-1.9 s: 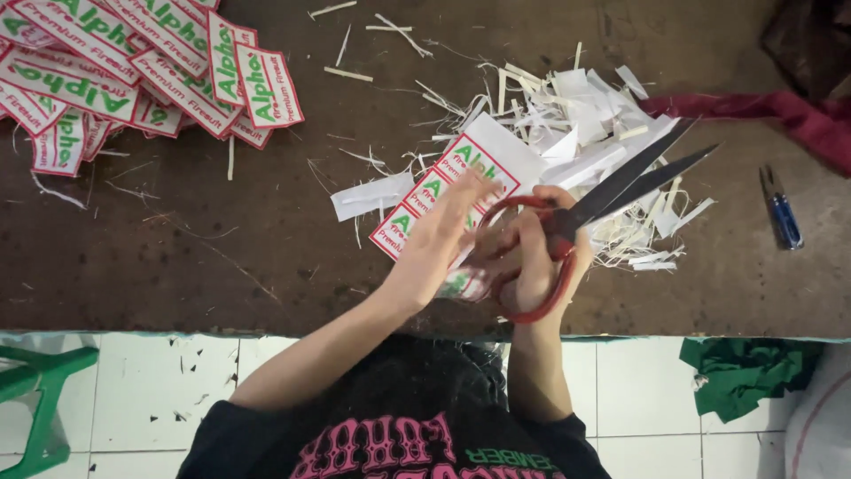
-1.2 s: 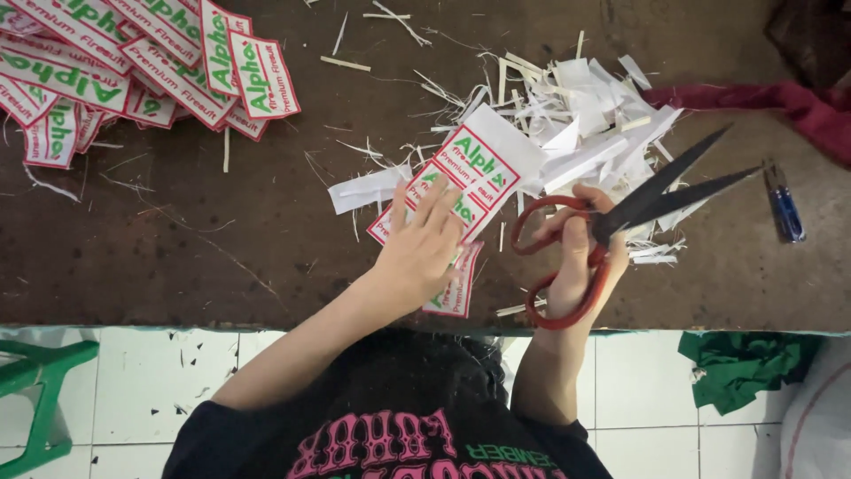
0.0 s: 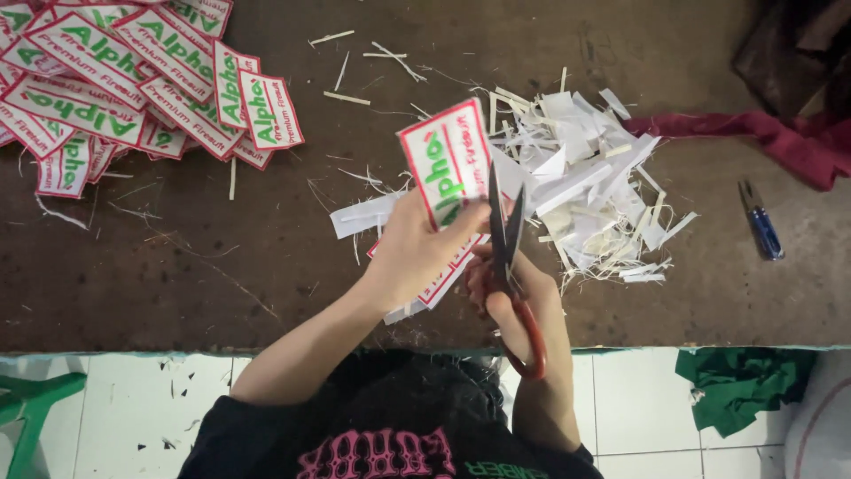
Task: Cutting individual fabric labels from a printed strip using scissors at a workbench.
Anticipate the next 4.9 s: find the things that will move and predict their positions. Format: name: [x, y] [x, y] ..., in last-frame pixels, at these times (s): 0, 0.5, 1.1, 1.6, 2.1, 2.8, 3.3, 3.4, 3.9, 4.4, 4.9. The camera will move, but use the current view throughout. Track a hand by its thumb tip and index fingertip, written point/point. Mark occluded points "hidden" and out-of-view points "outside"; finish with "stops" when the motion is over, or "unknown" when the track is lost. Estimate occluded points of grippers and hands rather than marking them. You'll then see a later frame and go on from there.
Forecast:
single Alpha fabric label: [448, 166] [470, 162] [469, 167] [468, 170] [467, 170] [474, 188] [467, 194] [470, 201] [472, 213] [480, 226] [473, 216]
left hand: [494, 200]/[492, 200] [487, 186]/[481, 212] [501, 208]/[486, 216] [499, 213]/[489, 217] [495, 212]/[487, 216] [500, 221]/[485, 228] [489, 200]/[480, 208] [492, 205]/[484, 213] [498, 220]/[487, 224] [503, 234]/[490, 242] [499, 213]/[487, 221]
right hand: [486, 295]/[468, 261] [517, 314]/[478, 277] [520, 321]/[477, 271] [524, 334]/[470, 269] [511, 304]/[470, 283] [507, 306]/[478, 297] [509, 325]/[472, 287] [512, 320]/[468, 285] [513, 325]/[473, 296] [510, 330]/[477, 286] [523, 335]/[468, 285]

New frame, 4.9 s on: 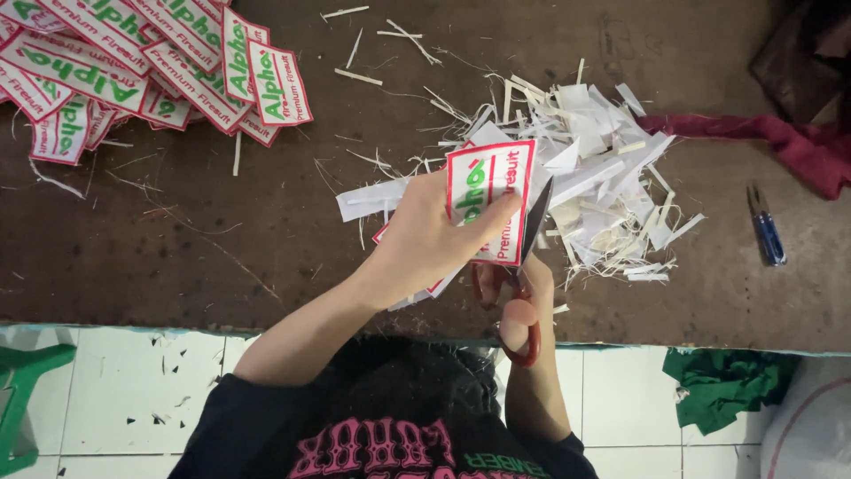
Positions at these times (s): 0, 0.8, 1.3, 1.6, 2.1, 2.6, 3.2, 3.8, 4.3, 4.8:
red-handled scissors: [519, 273] [518, 271] [519, 273] [521, 271] [520, 272] [519, 274] [548, 266] [567, 271] [562, 289] [556, 267]
single Alpha fabric label: [489, 204] [487, 213] [488, 225] [486, 229] [479, 233] [480, 246] [430, 215] [306, 75] outside outside
printed strip of Alpha labels: [479, 141] [479, 141] [479, 141] [479, 141] [479, 141] [479, 141] [479, 141] [456, 211] [490, 189] [667, 132]
left hand: [517, 201]/[502, 209] [509, 196]/[506, 194] [511, 204]/[509, 204] [512, 207]/[511, 207] [505, 192]/[504, 196] [509, 211]/[506, 211] [454, 176]/[455, 172] [422, 261]/[388, 221] [425, 218]/[413, 218] [532, 186]/[532, 177]
right hand: [533, 327]/[475, 275] [517, 316]/[485, 285] [523, 321]/[477, 270] [488, 274]/[485, 278] [513, 312]/[479, 274] [527, 328]/[481, 244] [591, 305]/[496, 253] [558, 303]/[541, 266] [552, 305]/[537, 274] [554, 299]/[512, 262]

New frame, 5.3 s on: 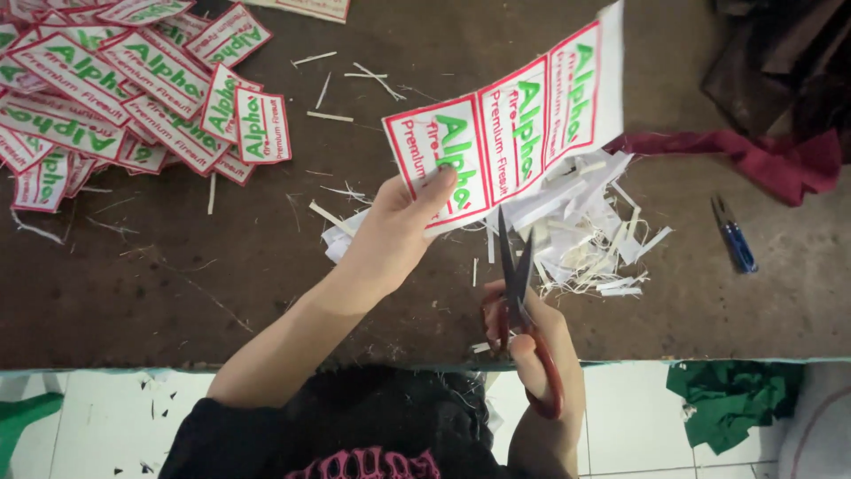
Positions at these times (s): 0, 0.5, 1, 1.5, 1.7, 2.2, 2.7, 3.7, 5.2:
red-handled scissors: [516, 303] [499, 300] [498, 298] [493, 290] [491, 288] [491, 289] [493, 290] [491, 284] [493, 278]
printed strip of Alpha labels: [512, 133] [492, 161] [491, 167] [487, 168] [486, 169] [487, 171] [491, 172] [489, 179] [506, 217]
left hand: [454, 177]/[479, 162] [455, 188]/[478, 186] [457, 190]/[479, 191] [458, 187]/[479, 197] [463, 183]/[480, 204] [463, 193]/[473, 224] [458, 198]/[463, 232] [458, 206]/[459, 243] [489, 224]/[490, 222]
right hand: [524, 346]/[480, 299] [505, 336]/[465, 289] [498, 340]/[463, 289] [483, 309]/[468, 264] [485, 310]/[460, 264] [490, 317]/[458, 263] [502, 328]/[453, 282] [502, 330]/[454, 280] [497, 322]/[456, 301]

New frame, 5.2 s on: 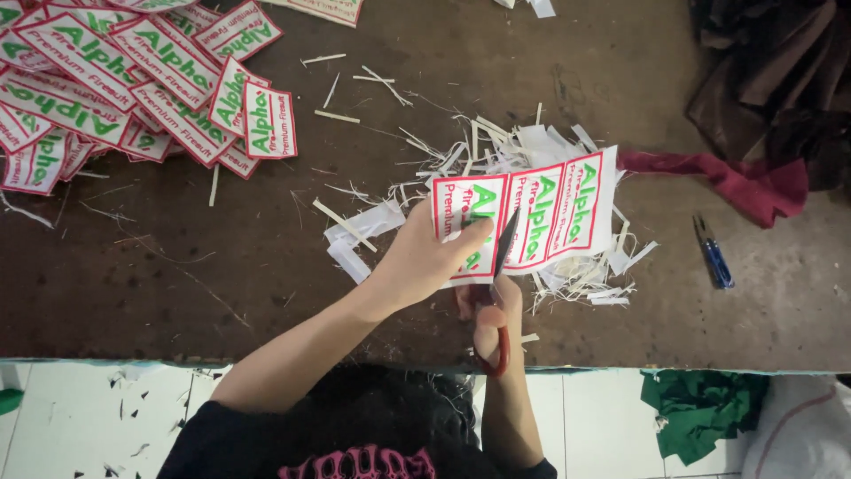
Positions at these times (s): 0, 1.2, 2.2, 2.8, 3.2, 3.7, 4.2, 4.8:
red-handled scissors: [495, 279] [490, 286] [497, 282] [490, 282] [490, 286] [495, 275] [503, 252] [504, 243]
printed strip of Alpha labels: [525, 217] [506, 224] [523, 237] [512, 229] [477, 223] [499, 231] [516, 225] [547, 207]
left hand: [499, 226]/[499, 224] [487, 220]/[479, 219] [492, 219]/[484, 222] [484, 207]/[475, 210] [484, 209]/[471, 216] [490, 217]/[476, 226] [503, 210]/[485, 217] [495, 182]/[483, 187]
right hand: [500, 321]/[456, 301] [491, 325]/[458, 310] [496, 318]/[465, 299] [499, 324]/[449, 300] [506, 324]/[455, 321] [509, 305]/[464, 301] [501, 255]/[466, 241] [513, 236]/[467, 269]

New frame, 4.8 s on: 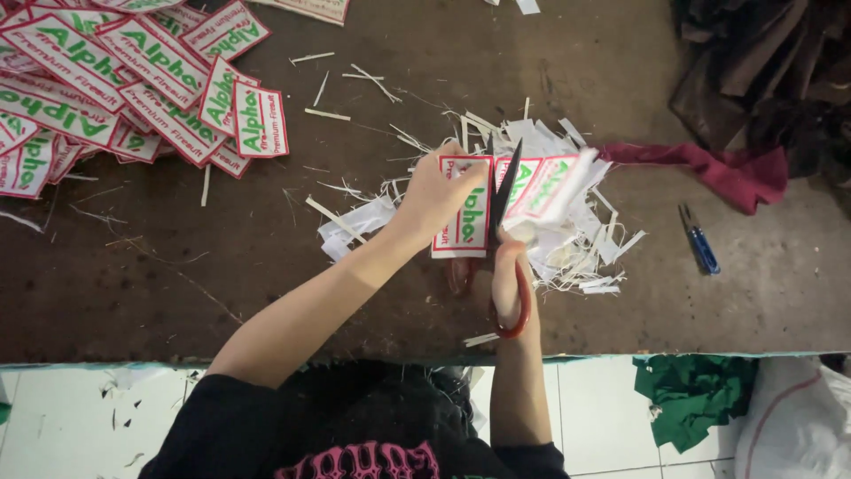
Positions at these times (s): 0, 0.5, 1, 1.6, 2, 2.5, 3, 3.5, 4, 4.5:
red-handled scissors: [497, 233] [516, 231] [541, 245] [490, 284] [496, 310] [486, 287] [488, 278] stops
printed strip of Alpha labels: [539, 190] [479, 177] stops
single Alpha fabric label: [463, 206] [452, 186] [465, 242] [431, 221] [394, 219] [432, 229] [429, 221] [427, 222] [426, 226] [434, 242]
left hand: [487, 174]/[475, 179] [459, 143]/[462, 151] [486, 249]/[496, 234] [481, 237]/[477, 219] [441, 228]/[430, 224] [477, 252]/[483, 230] [471, 245]/[469, 222] [462, 236]/[470, 220] [472, 240]/[468, 225] [485, 253]/[471, 245]
right hand: [506, 225]/[462, 261] [528, 228]/[483, 225] [495, 241]/[505, 208] [489, 314]/[450, 283] [500, 353]/[460, 296] [488, 324]/[445, 285] [496, 322]/[444, 282] [496, 325]/[457, 307] [496, 315]/[459, 315] [502, 319]/[454, 301]

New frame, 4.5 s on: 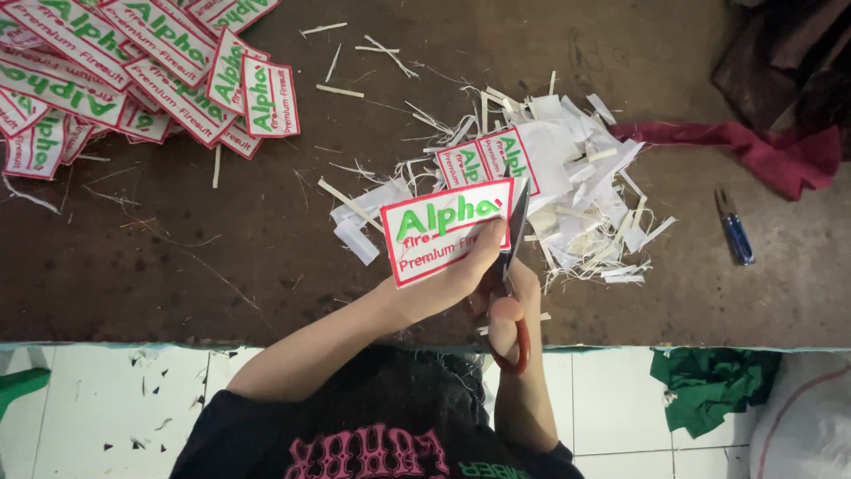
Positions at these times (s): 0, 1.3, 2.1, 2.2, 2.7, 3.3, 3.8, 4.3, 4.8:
red-handled scissors: [504, 270] [510, 272] [507, 279] [507, 278] [509, 276] [502, 276] [519, 250] [552, 291] [528, 277]
single Alpha fabric label: [447, 230] [458, 247] [452, 258] [451, 257] [448, 261] [439, 266] [489, 220] [451, 181] [466, 160]
left hand: [501, 243]/[487, 234] [466, 282]/[464, 216] [487, 222]/[455, 241] [484, 222]/[450, 237] [484, 230]/[491, 234] [475, 233]/[479, 238] [473, 198]/[471, 197] [482, 205]/[477, 218] [497, 193]/[488, 220]
right hand: [518, 319]/[467, 293] [504, 305]/[481, 279] [512, 328]/[481, 302] [513, 325]/[482, 302] [499, 315]/[484, 303] [495, 312]/[477, 311] [461, 256]/[466, 230] [528, 312]/[502, 261] [534, 339]/[487, 250]

